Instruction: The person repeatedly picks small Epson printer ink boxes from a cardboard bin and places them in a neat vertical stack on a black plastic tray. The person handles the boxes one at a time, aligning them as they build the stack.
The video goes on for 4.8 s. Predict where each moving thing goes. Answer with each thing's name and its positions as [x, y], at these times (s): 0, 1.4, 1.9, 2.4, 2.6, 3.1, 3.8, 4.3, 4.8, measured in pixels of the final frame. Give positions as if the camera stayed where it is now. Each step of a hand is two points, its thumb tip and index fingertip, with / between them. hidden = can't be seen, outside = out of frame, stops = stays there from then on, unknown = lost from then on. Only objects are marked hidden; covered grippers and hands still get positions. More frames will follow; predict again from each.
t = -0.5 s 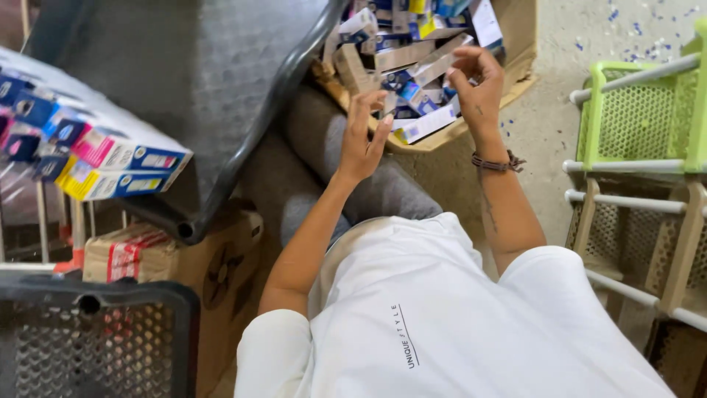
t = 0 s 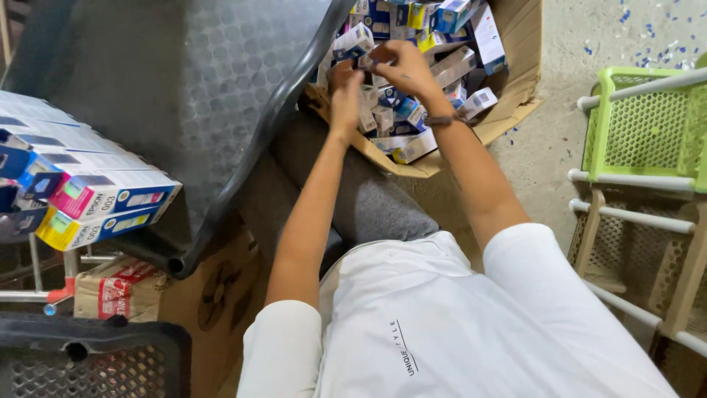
Epson ink box with cyan top: [376, 65] [282, 143] [118, 252] [78, 276] [78, 271] [61, 266] [76, 259] [66, 278] [66, 278]
left hand: [363, 78]/[356, 63] [275, 168]/[254, 148] [123, 272]/[81, 258] [58, 326]/[52, 271] [67, 315]/[59, 265] [76, 304]/[56, 266] [90, 290]/[75, 258] [171, 279]/[83, 278] [395, 127]/[391, 102]
right hand: [376, 69]/[373, 57] [321, 155]/[306, 111] [155, 246]/[124, 225] [114, 260]/[77, 251] [120, 258]/[78, 245] [113, 260]/[81, 239] [125, 255]/[117, 237] [165, 212]/[147, 195] [373, 93]/[375, 88]

